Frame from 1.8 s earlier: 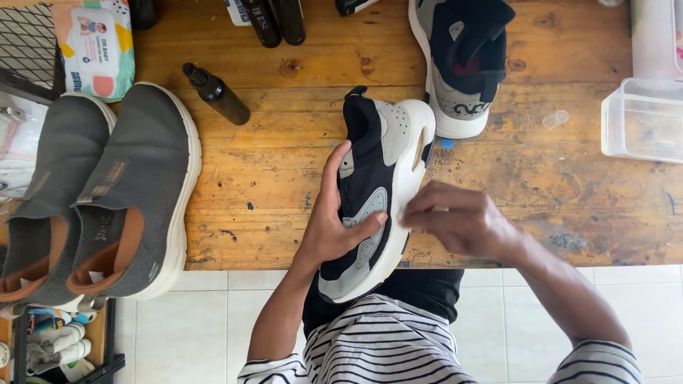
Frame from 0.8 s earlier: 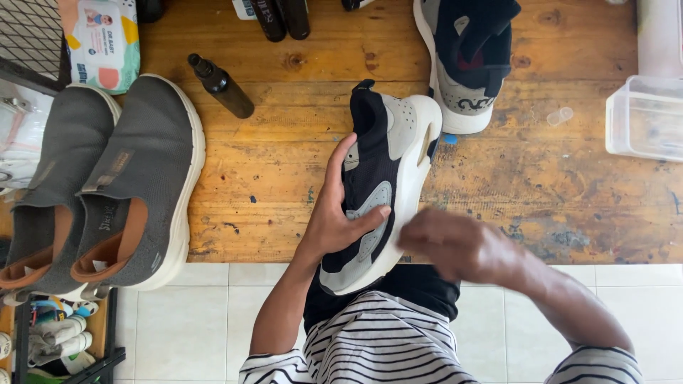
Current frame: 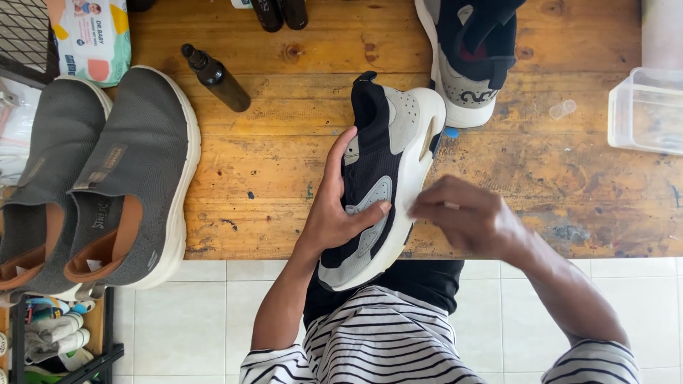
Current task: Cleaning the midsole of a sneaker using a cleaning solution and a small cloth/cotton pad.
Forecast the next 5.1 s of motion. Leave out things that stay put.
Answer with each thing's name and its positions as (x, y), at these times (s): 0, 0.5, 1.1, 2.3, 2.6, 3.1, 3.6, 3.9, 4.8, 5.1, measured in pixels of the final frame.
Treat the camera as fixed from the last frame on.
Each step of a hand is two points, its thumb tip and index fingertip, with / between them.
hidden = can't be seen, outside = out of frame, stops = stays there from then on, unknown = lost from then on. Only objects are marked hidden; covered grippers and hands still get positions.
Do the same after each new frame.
left hand: (387, 206)/(351, 127) (386, 205)/(351, 126) (390, 208)/(355, 129) (392, 209)/(359, 130) (387, 207)/(354, 130) (393, 211)/(363, 132) (400, 211)/(371, 131) stops
right hand: (428, 214)/(411, 217) (412, 247)/(397, 251) (401, 261)/(387, 262) (409, 263)/(392, 255) (434, 218)/(422, 217) (438, 225)/(436, 216) (423, 230)/(421, 225) (411, 259)/(403, 258) (419, 261)/(407, 264) (410, 271)/(397, 271)

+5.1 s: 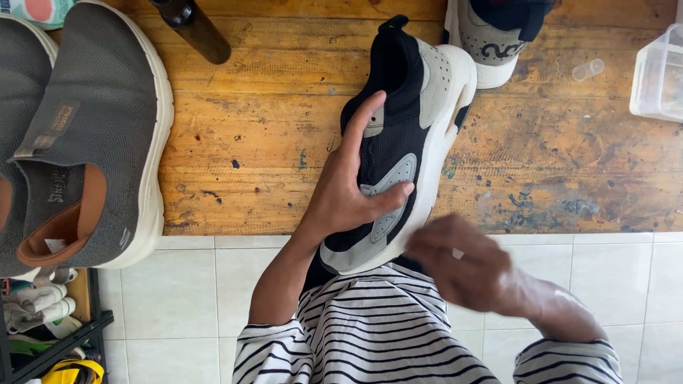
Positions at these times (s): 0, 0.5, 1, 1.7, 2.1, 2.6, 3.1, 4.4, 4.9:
small white cotton pad: hidden (438, 168) (444, 157) (451, 143) (462, 135) (474, 124) (452, 130) (423, 197) hidden
left hand: (408, 186)/(379, 90) (410, 186)/(384, 92) (410, 185)/(382, 90) (414, 188)/(386, 92) (409, 183)/(379, 88) (404, 184)/(375, 87) (401, 177)/(370, 90) (397, 172)/(365, 87) (410, 182)/(384, 93)
right hand: (422, 254)/(407, 254) (450, 171)/(438, 167) (437, 201)/(424, 204) (469, 140)/(452, 146) (445, 176)/(430, 184) (477, 126)/(474, 124) (455, 135)/(460, 132) (442, 193)/(428, 194) (401, 250)/(402, 237)

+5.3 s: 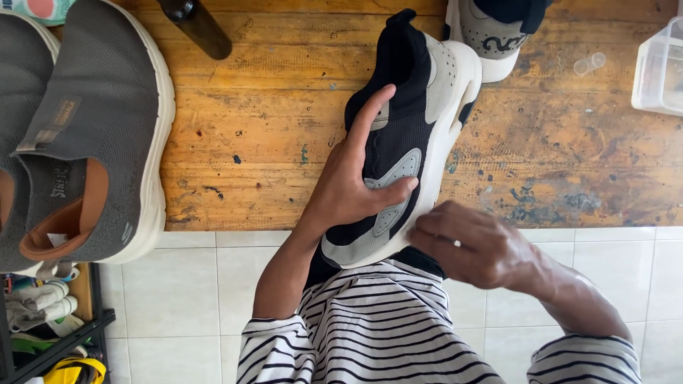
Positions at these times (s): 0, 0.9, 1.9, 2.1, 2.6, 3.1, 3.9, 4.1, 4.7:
black and grey sneaker with white sole: (401, 140) (403, 141) (397, 138) (387, 132) (368, 112) (357, 86) (363, 93) stops
small white cotton pad: hidden (402, 244) (440, 226) (448, 211) (423, 206) (411, 193) (424, 191) stops
left hand: (412, 180)/(390, 89) (413, 181)/(390, 89) (406, 173)/(378, 85) (397, 167)/(363, 84) (406, 145)/(392, 67) (402, 113)/(401, 61) (501, 297)/(552, 302) (551, 376)/outside (575, 271)/(654, 245)
right hand: (411, 240)/(412, 230) (414, 249)/(404, 238) (454, 227)/(450, 231) (452, 215)/(453, 212) (428, 211)/(428, 201) (417, 199)/(412, 185) (431, 198)/(427, 185) (431, 192)/(424, 181) (432, 190)/(426, 177)

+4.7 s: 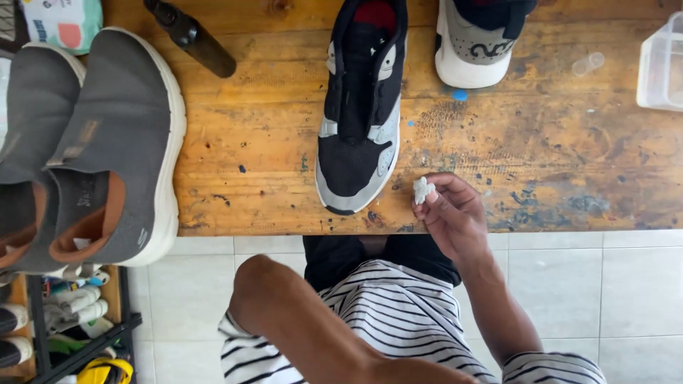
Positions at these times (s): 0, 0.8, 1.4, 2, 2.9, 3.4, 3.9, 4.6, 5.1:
black and grey sneaker with white sole: (362, 100) (362, 100) (354, 92) (355, 92) (360, 89) (361, 89) (375, 131) (367, 129) (361, 128)
small white cotton pad: (423, 191) (395, 176) (388, 171) (388, 167) (410, 185) (419, 193) (433, 220) (409, 223) (403, 222)
left hand: (536, 266)/(600, 238) (380, 161)/(367, 109) (336, 136)/(334, 92) (335, 138)/(335, 96) (385, 235)/(373, 159) (378, 180)/(387, 174) (393, 232)/(389, 218) (384, 231)/(393, 224) (374, 231)/(389, 225)
right hand: (429, 191)/(424, 179) (397, 183)/(398, 175) (391, 173)/(389, 175) (391, 170)/(388, 171) (415, 189)/(415, 171) (424, 194)/(423, 187) (436, 221)/(433, 217) (421, 237)/(406, 241) (420, 234)/(403, 238)

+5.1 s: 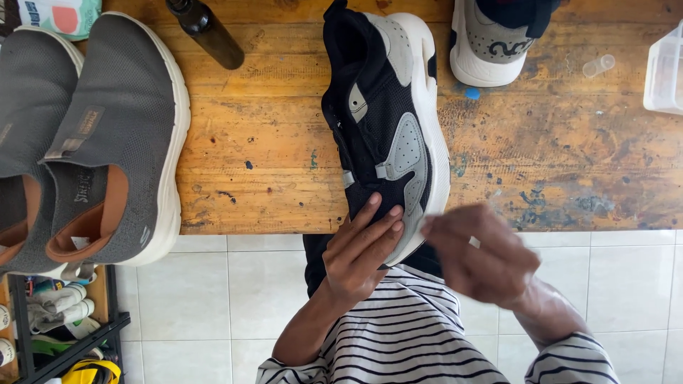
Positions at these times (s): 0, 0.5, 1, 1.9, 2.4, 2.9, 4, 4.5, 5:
black and grey sneaker with white sole: (386, 128) (390, 133) (392, 130) (395, 134) (404, 132) (408, 132) stops
small white cotton pad: (423, 224) (439, 212) (442, 200) (429, 239) (438, 234) (444, 234) (445, 224) (460, 203) (435, 242)
left hand: (391, 232)/(407, 226) (395, 235)/(406, 228) (392, 234)/(408, 227) (400, 235)/(411, 226) (400, 241)/(415, 224) (405, 241)/(422, 224) (408, 233)/(429, 224) stops
right hand: (440, 236)/(422, 239) (451, 215)/(449, 207) (452, 204)/(441, 199) (438, 245)/(429, 250) (447, 238)/(447, 239) (451, 232)/(451, 231) (454, 234)/(447, 232) (468, 205)/(466, 199) (444, 249)/(437, 247)

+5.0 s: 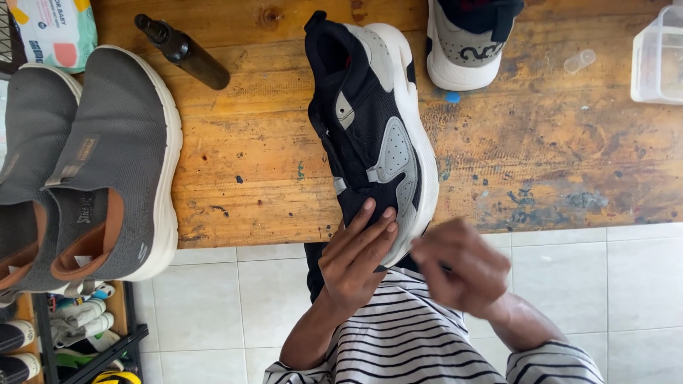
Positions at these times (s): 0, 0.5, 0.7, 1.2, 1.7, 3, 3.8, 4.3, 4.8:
black and grey sneaker with white sole: (374, 137) (374, 139) (373, 138) (368, 140) (368, 142) (358, 137) (367, 133) stops
small white cotton pad: (411, 245) (428, 208) (435, 193) (411, 229) (387, 265) (437, 190) (441, 187) (400, 194) (398, 185)
left hand: (385, 236)/(401, 227) (386, 238)/(396, 230) (388, 237)/(395, 229) (386, 239)/(390, 230) (389, 244)/(385, 228) (338, 226)/(348, 223) (386, 165)/(364, 106) (381, 158)/(365, 121) (381, 158)/(363, 121)
right hand: (420, 252)/(414, 250) (428, 224)/(421, 228) (442, 191)/(435, 189) (413, 242)/(409, 245) (400, 261)/(390, 269) (440, 188)/(441, 181) (444, 185)/(443, 179) (403, 196)/(401, 189) (401, 188)/(399, 186)

